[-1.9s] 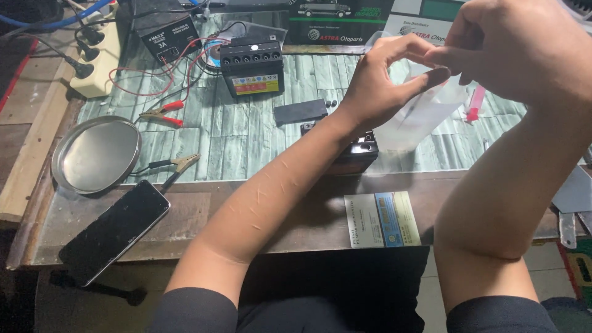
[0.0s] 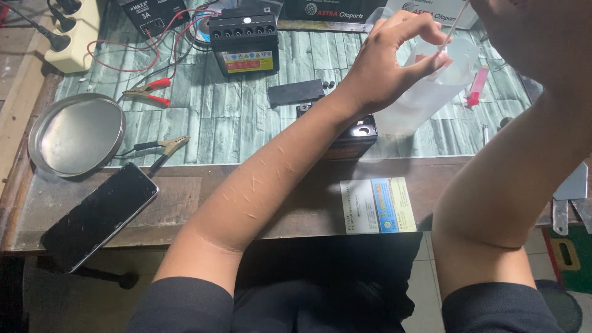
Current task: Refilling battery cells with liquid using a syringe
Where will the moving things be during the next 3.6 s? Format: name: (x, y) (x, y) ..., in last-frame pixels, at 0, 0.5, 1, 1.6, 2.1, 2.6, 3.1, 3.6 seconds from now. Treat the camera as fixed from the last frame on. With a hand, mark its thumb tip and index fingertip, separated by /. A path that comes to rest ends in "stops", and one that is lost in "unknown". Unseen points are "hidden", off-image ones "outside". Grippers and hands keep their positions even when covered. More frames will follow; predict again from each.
clear plastic syringe: (444, 46) (447, 16) (372, 39) (348, 55) (337, 52) (340, 53) (328, 89) (328, 93)
left hand: (448, 58)/(438, 50) (445, 27)/(452, 14) (387, 9)/(380, 10) unknown

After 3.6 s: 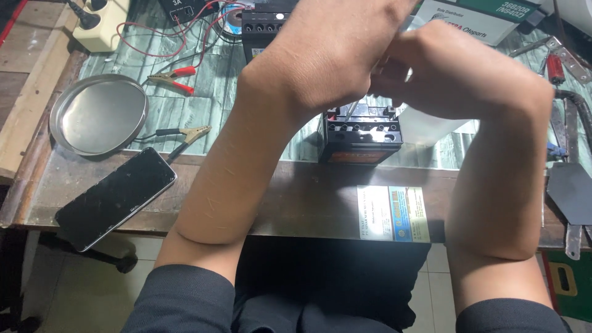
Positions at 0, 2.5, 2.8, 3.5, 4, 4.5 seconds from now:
clear plastic syringe: (357, 102) (362, 90) (366, 81) (352, 90) (347, 90) (346, 94)
left hand: (363, 52)/(402, 14) (359, 46)/(388, 7) (364, 43)/(385, 2) (343, 37)/(349, 38) (338, 48)/(344, 52) (334, 59)/(340, 60)
right hand: (382, 83)/(389, 85) (381, 59)/(443, 36) (383, 61)/(419, 30) (383, 58)/(382, 66) (373, 59)/(375, 65) (365, 69)/(376, 74)

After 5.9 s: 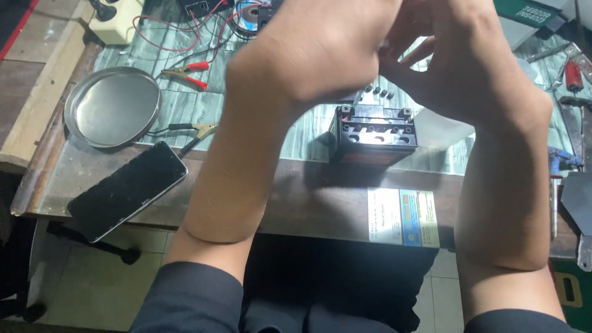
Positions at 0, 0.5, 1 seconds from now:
left hand: (363, 38)/(382, 29) (378, 43)/(374, 63) (385, 104)/(388, 94)
right hand: (380, 57)/(388, 20) (388, 61)/(397, 36) (394, 77)/(408, 60)

